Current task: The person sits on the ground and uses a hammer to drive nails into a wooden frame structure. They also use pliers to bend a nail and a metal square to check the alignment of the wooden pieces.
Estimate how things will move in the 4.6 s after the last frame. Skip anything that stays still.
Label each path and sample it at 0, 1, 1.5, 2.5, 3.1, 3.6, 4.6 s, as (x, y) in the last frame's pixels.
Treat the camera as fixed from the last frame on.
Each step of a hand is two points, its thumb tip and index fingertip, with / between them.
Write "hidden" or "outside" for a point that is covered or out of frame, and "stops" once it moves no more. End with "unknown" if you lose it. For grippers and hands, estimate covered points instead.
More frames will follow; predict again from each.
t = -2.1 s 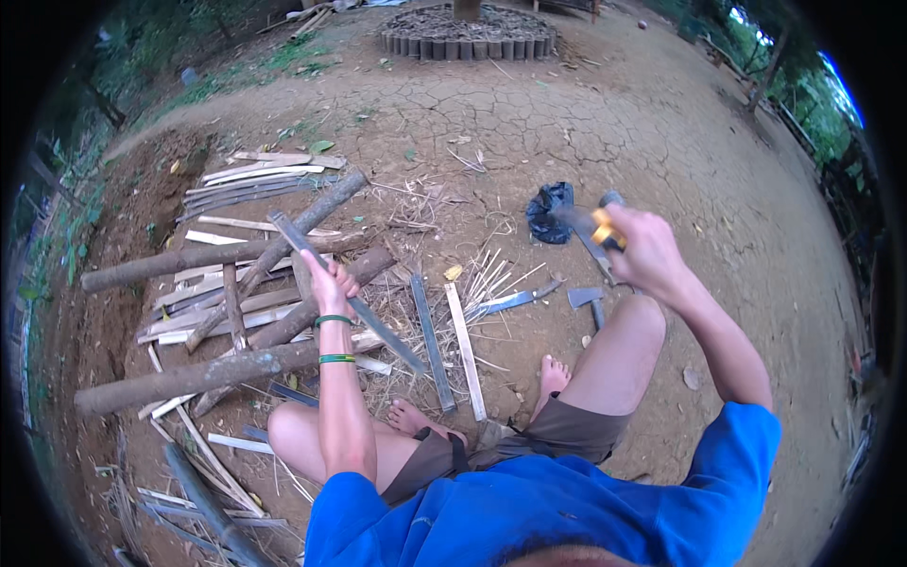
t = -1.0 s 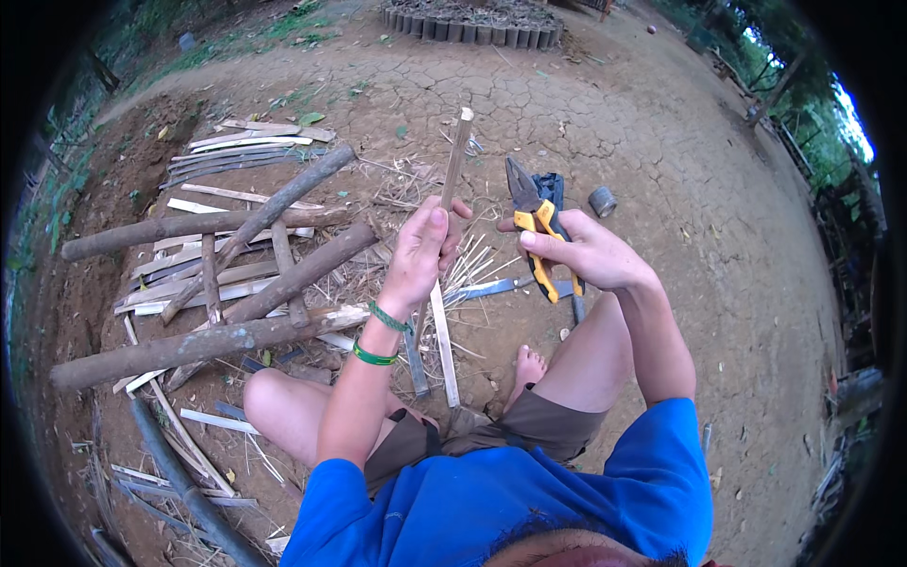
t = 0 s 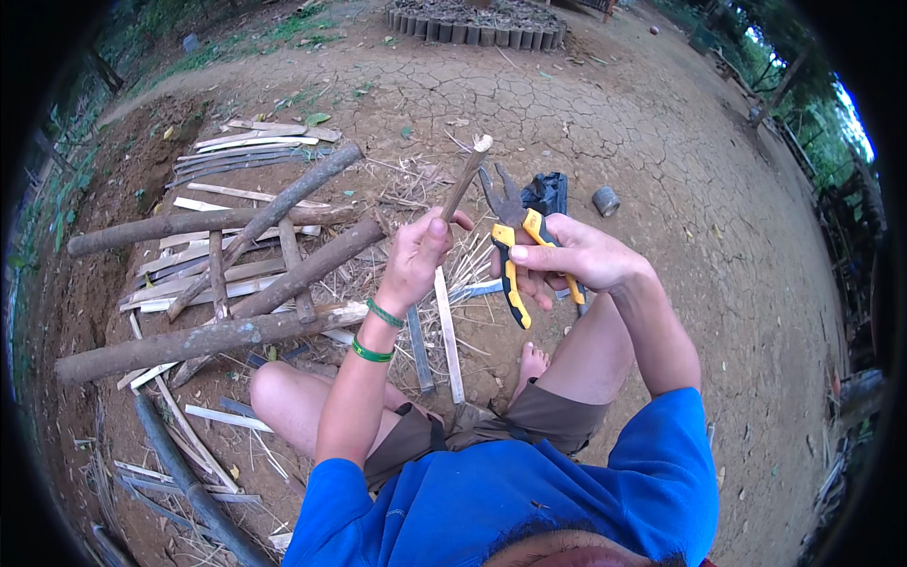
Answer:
yellow and black pliers: (522, 234) (557, 207) (560, 167) (560, 213) (549, 239) (543, 212) (514, 216)
flat grey bamboo slat: (438, 227) (437, 241) (442, 223) (433, 228) (439, 247) (435, 239) (418, 234)
left hand: (440, 219)/(466, 228) (469, 228)/(452, 236) (476, 204)/(455, 229) (460, 214)/(442, 230) (468, 243)/(449, 246) (468, 227)/(446, 244) (418, 213)/(425, 250)
right hand: (512, 257)/(504, 275) (577, 226)/(585, 211) (587, 171)/(593, 164) (547, 232)/(542, 232) (550, 270)/(555, 284) (538, 233)/(554, 233) (502, 227)/(515, 243)

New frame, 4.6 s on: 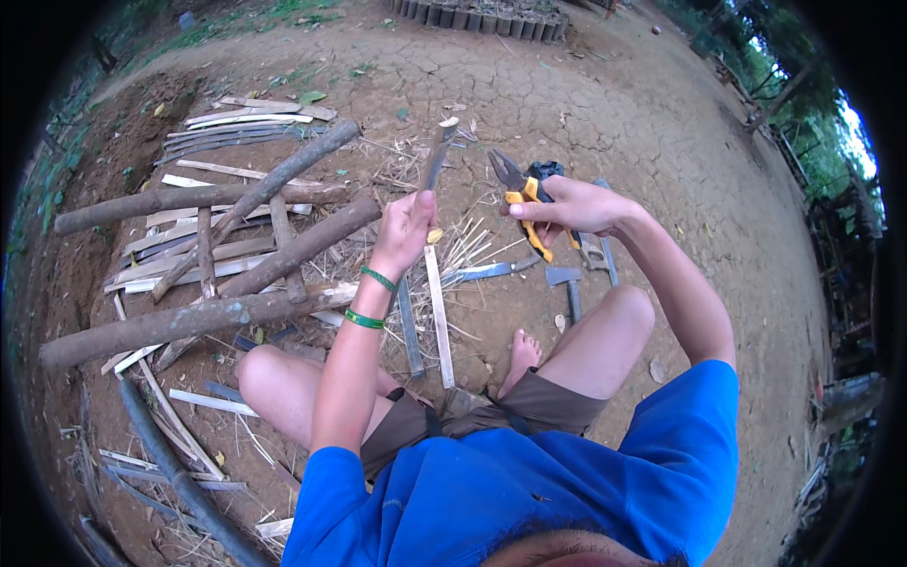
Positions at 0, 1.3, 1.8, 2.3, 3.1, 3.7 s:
yellow and black pliers: (526, 198) (538, 189) (576, 218) (555, 239) (497, 295) hidden
flat grey bamboo slat: (422, 213) (459, 255) (415, 247) (438, 282) (297, 200) (251, 243)
left hand: (425, 190)/(428, 229) (485, 212)/(475, 265) (408, 202)/(428, 228) (424, 233)/(450, 246) (209, 169)/(218, 180) (217, 243)/(214, 242)
right hand: (512, 210)/(521, 226) (549, 199)/(553, 182) (569, 230)/(583, 240) (522, 292)/(530, 284) (293, 213)/(294, 208) (249, 259)/(253, 255)

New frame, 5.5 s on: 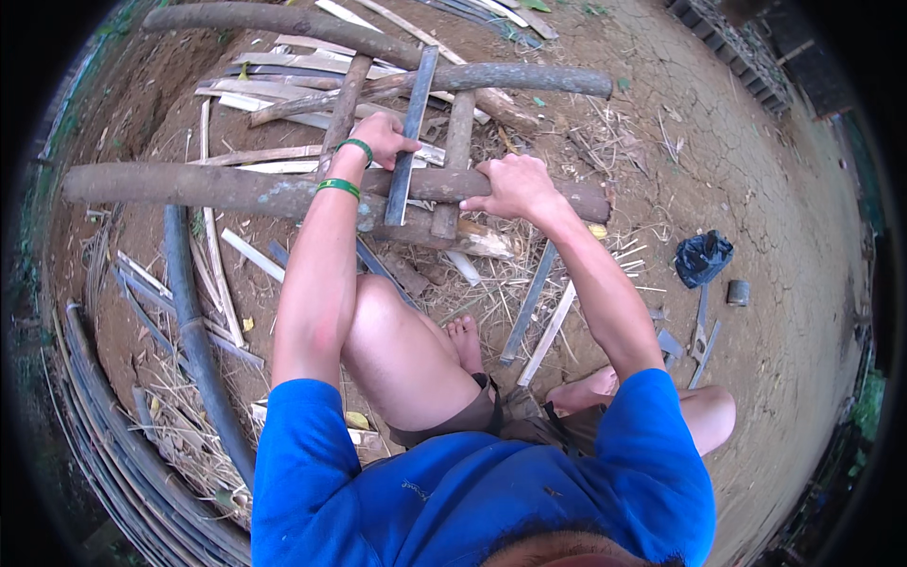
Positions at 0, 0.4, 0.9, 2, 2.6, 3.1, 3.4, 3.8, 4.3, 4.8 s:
right hand: (471, 207)/(492, 177) (467, 210)/(493, 182) (465, 199)/(487, 156) (593, 70)/(583, 80) (596, 71)/(584, 81) (547, 109)/(559, 85) (507, 226)/(521, 181) (506, 225)/(517, 181) (532, 98)/(532, 71) (525, 102)/(536, 72)

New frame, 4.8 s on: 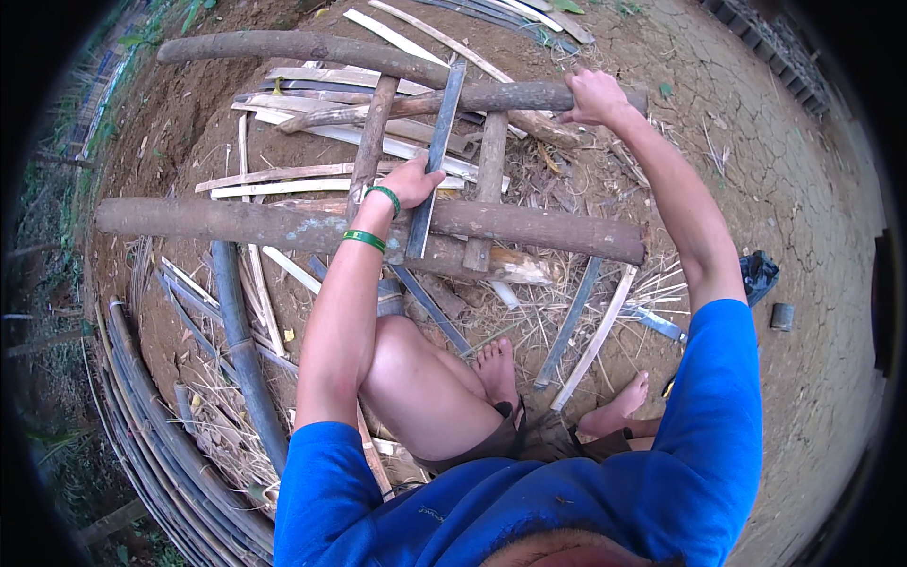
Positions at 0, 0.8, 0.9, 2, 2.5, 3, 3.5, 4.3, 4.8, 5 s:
left hand: (440, 172)/(424, 160) (445, 170)/(427, 161) (445, 172)/(426, 161) (452, 171)/(428, 154) (444, 174)/(422, 157) (448, 169)/(428, 153) (456, 163)/(435, 150) (453, 163)/(431, 173) (453, 168)/(430, 133) (449, 164)/(428, 132)
right hand: (561, 119)/(571, 86) (557, 111)/(565, 93) (555, 109)/(561, 90) (595, 114)/(593, 83) (591, 124)/(592, 96) (580, 125)/(575, 88) (556, 166)/(560, 114) (558, 247)/(566, 204) (550, 249)/(570, 210) (548, 249)/(568, 208)

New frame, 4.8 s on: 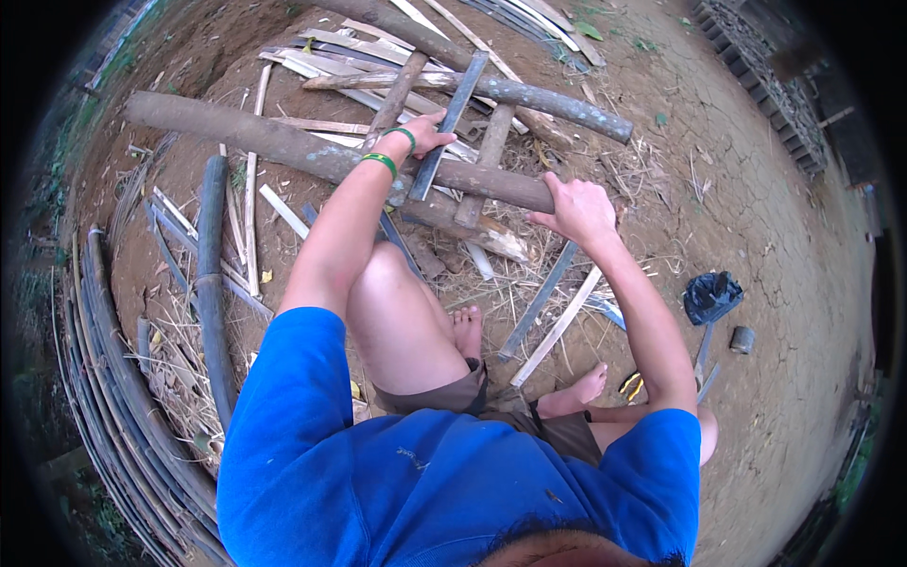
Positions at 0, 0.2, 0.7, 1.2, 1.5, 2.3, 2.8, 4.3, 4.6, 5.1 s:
right hand: (533, 217)/(556, 187) (531, 216)/(554, 186) (529, 183)/(552, 159) (587, 127)/(595, 102) (584, 127)/(594, 105) (534, 210)/(544, 175) (534, 177)/(544, 150) (559, 112)/(573, 96) (560, 116)/(576, 97) (561, 118)/(572, 89)

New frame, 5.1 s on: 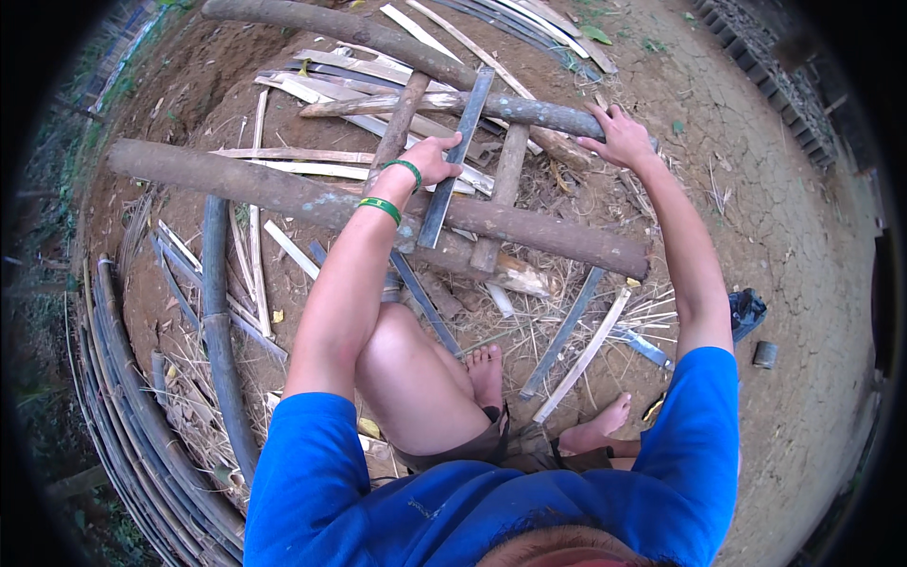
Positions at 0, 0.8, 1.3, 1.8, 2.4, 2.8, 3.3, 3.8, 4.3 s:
right hand: (579, 139)/(588, 105) (678, 209)/(691, 191) (666, 343)/(674, 340) (601, 333)/(611, 334) (480, 228)/(483, 197) (479, 227)/(484, 197) (475, 223)/(491, 200) (581, 123)/(557, 106) (591, 135)/(580, 103)

